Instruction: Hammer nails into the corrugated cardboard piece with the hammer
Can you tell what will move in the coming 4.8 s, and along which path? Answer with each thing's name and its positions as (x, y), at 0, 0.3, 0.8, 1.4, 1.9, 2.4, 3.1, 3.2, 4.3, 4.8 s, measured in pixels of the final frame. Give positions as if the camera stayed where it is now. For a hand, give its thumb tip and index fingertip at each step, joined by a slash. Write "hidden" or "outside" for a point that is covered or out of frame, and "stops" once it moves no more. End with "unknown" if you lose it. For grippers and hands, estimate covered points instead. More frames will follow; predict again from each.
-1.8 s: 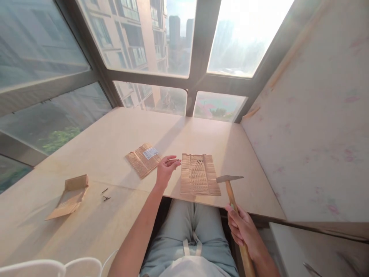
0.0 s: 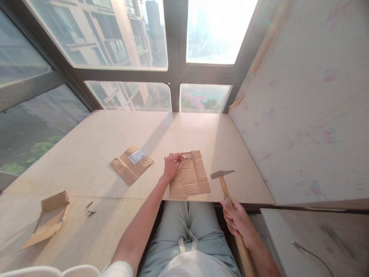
wooden-handled hammer: (229, 202) (229, 202) (227, 197) (206, 178) (201, 176) (203, 176) (203, 177) (204, 177) (206, 195) (208, 198)
right hand: (221, 199)/(224, 206) (221, 199)/(225, 207) (218, 192)/(221, 198) (195, 173)/(200, 177) (191, 173)/(195, 176) (192, 173)/(195, 176) (193, 173)/(196, 176) (194, 172)/(197, 177) (198, 198)/(208, 204) (199, 202)/(209, 207)

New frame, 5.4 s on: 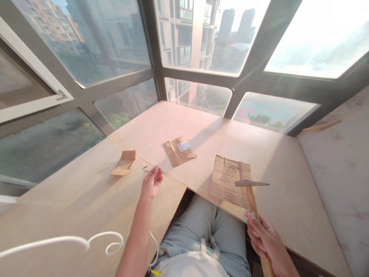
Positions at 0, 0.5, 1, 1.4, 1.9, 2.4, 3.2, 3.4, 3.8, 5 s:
wooden-handled hammer: (255, 215) (267, 222) (279, 225) (276, 226) (277, 227) (280, 221) (253, 186) (247, 187) stops
small dark nail: (158, 170) (202, 158) (226, 160) (228, 162) stops
left hand: (159, 168)/(157, 168) (205, 160)/(201, 157) (225, 161)/(227, 158) (227, 163)/(231, 159) (227, 163)/(231, 159) (227, 164)/(231, 159) (227, 164)/(228, 160) (226, 164)/(230, 159) (226, 165)/(228, 160) (226, 165)/(227, 161)
right hand: (247, 213)/(252, 224) (258, 215)/(258, 222) (271, 217)/(271, 231) (269, 217)/(267, 227) (269, 217)/(267, 227) (273, 212)/(268, 218) (243, 176)/(244, 183) (237, 177)/(239, 183) (237, 179)/(241, 185) (240, 181)/(241, 186)

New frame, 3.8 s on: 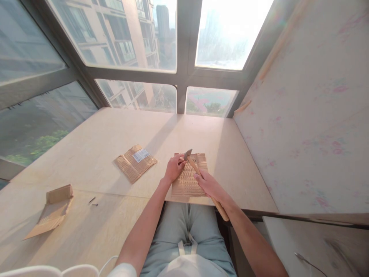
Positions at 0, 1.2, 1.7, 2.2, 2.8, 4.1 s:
wooden-handled hammer: (203, 178) (203, 177) (210, 185) (213, 194) (206, 200) (213, 203)
left hand: (184, 162)/(185, 157) (185, 162)/(185, 158) (178, 162)/(177, 155) (109, 204)/(103, 200) (94, 209)/(93, 202) (100, 208)/(102, 204)
right hand: (193, 175)/(197, 179) (196, 174)/(198, 179) (200, 178)/(204, 184) (206, 189)/(212, 198) (198, 201)/(204, 207) (205, 200)/(211, 208)

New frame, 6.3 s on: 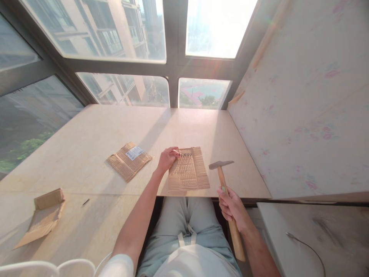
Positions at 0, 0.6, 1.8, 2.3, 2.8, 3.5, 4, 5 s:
wooden-handled hammer: (226, 194) (227, 196) (197, 171) (197, 170) (199, 169) (205, 172) stops
left hand: (177, 157)/(179, 149) (178, 157)/(179, 150) (179, 158)/(180, 152) (180, 158)/(180, 153) (180, 158)/(180, 152) (181, 158)/(180, 150) (185, 157)/(184, 146) (184, 156)/(185, 147)
right hand: (218, 188)/(222, 195) (219, 189)/(223, 195) (188, 167)/(192, 172) (190, 166)/(192, 172) (192, 164)/(195, 170) (197, 166)/(200, 172) (197, 165)/(198, 170) (195, 168)/(200, 174)

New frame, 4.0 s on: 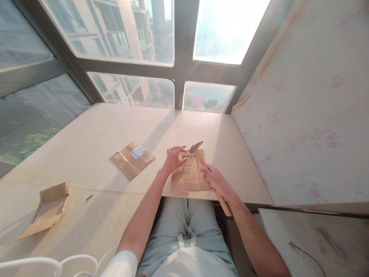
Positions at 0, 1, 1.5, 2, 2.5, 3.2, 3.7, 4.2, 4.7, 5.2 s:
wooden-handled hammer: (208, 172) (207, 174) (206, 174) (207, 174) (209, 175) (206, 183) (197, 187) (206, 189) (211, 192) (216, 189)
small dark nail: (89, 198) (89, 198) (89, 198) (89, 198) (89, 198) (87, 199) (86, 200) (90, 193) (158, 163) (179, 154)
left hand: (188, 159)/(187, 147) (187, 157)/(189, 149) (187, 158)/(188, 150) (187, 158)/(188, 151) (187, 158)/(188, 150) (100, 201)/(96, 196) (88, 201)/(90, 194) (94, 191)/(94, 186) (164, 161)/(161, 155) (180, 156)/(179, 149)
right hand: (201, 166)/(202, 172) (198, 170)/(202, 176) (198, 170)/(202, 176) (199, 168)/(202, 175) (201, 170)/(204, 176) (198, 180)/(204, 188) (191, 187)/(195, 194) (199, 186)/(202, 192) (204, 189)/(206, 194) (208, 184)/(211, 191)

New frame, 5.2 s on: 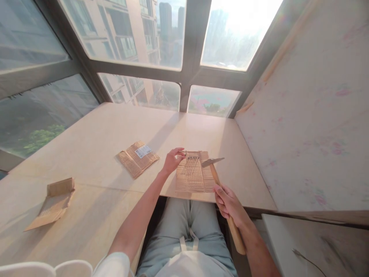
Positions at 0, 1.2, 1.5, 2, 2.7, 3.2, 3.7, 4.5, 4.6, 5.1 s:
wooden-handled hammer: (221, 190) (215, 182) (208, 176) (201, 175) (203, 175) (203, 175) (206, 175) (217, 178) (223, 183) (244, 207)
left hand: (185, 156)/(184, 150) (186, 159)/(187, 152) (186, 159)/(187, 153) (185, 159)/(186, 153) (186, 159)/(187, 154) (186, 159)/(187, 154) (186, 160)/(187, 154) (180, 159)/(179, 152) (167, 164)/(167, 160) (172, 168)/(180, 169)
right hand: (214, 185)/(216, 192) (208, 177)/(211, 185) (199, 171)/(204, 178) (195, 171)/(198, 178) (197, 171)/(200, 177) (196, 171)/(198, 176) (199, 170)/(202, 176) (207, 171)/(212, 179) (216, 175)/(217, 183) (237, 197)/(238, 204)

